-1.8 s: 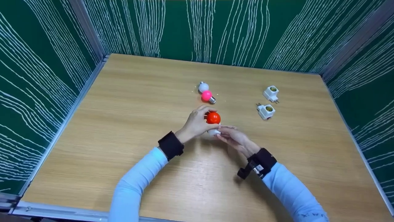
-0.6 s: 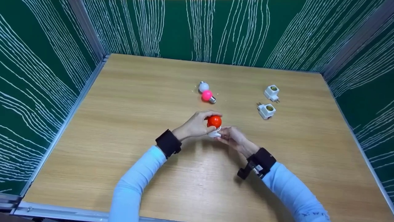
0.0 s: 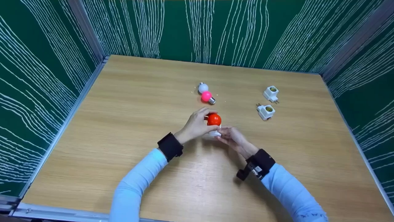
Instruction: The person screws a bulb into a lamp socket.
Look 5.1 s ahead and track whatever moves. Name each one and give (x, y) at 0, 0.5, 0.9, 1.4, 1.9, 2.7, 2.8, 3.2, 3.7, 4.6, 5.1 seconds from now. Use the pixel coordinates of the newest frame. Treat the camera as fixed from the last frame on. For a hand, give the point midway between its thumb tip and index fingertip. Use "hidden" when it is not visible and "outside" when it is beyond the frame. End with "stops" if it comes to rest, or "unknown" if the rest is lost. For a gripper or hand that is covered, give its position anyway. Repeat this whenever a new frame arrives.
red light bulb: (214, 120) (214, 122) (215, 122) (215, 120) (216, 122) (215, 123) (215, 121) (215, 122) (215, 124) (217, 125) (214, 128)
left hand: (226, 119) (225, 121) (226, 121) (226, 119) (226, 121) (227, 122) (227, 121) (226, 121) (226, 124) (224, 124) (222, 130)
right hand: (226, 129) (226, 132) (226, 131) (226, 130) (227, 132) (226, 131) (226, 130) (227, 131) (225, 132) (227, 132) (225, 138)

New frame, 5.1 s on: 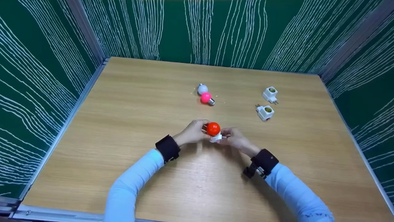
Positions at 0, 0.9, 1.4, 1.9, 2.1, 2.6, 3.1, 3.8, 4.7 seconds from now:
red light bulb: (213, 129) (224, 123) (233, 99) (233, 90) stops
white plug-in lamp socket: (215, 138) (225, 132) (232, 107) (233, 98) stops
white plug-in lamp socket: (265, 113) (265, 113) (265, 113) (265, 113) (265, 113) (265, 113) (264, 113) (259, 114) (229, 126)
left hand: (221, 131) (231, 126) (238, 102) (239, 92) (239, 92) (235, 102) (266, 112) (268, 113) (238, 123)
right hand: (225, 139) (234, 132) (243, 109) (243, 99) (243, 99) (255, 94) (281, 103) (273, 111) (242, 121)

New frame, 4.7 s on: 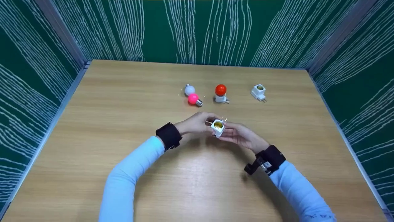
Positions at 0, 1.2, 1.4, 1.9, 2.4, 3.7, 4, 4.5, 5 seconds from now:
white plug-in lamp socket: (218, 128) (210, 121) (209, 122) (209, 126) (214, 123) (211, 126) (210, 126) (211, 124) (209, 127)
pink light bulb: (194, 99) (194, 99) (194, 99) (194, 99) (194, 99) (191, 98) (192, 97) (207, 96) (213, 112)
left hand: (226, 125) (219, 121) (218, 122) (218, 126) (207, 110) (200, 98) (201, 95) (216, 95) (223, 111)

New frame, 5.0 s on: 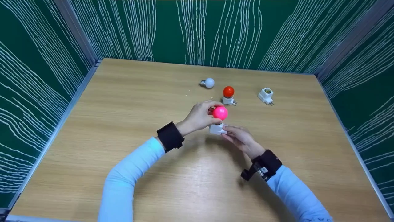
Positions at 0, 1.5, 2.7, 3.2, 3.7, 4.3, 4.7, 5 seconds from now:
white plug-in lamp socket: (216, 128) (214, 131) (213, 133) (211, 134) stops
pink light bulb: (220, 113) (216, 119) (214, 121) (213, 121) stops
left hand: (231, 113) (227, 117) (226, 117) (224, 119) (223, 120) stops
right hand: (232, 126) (229, 128) (228, 130) (227, 131) stops

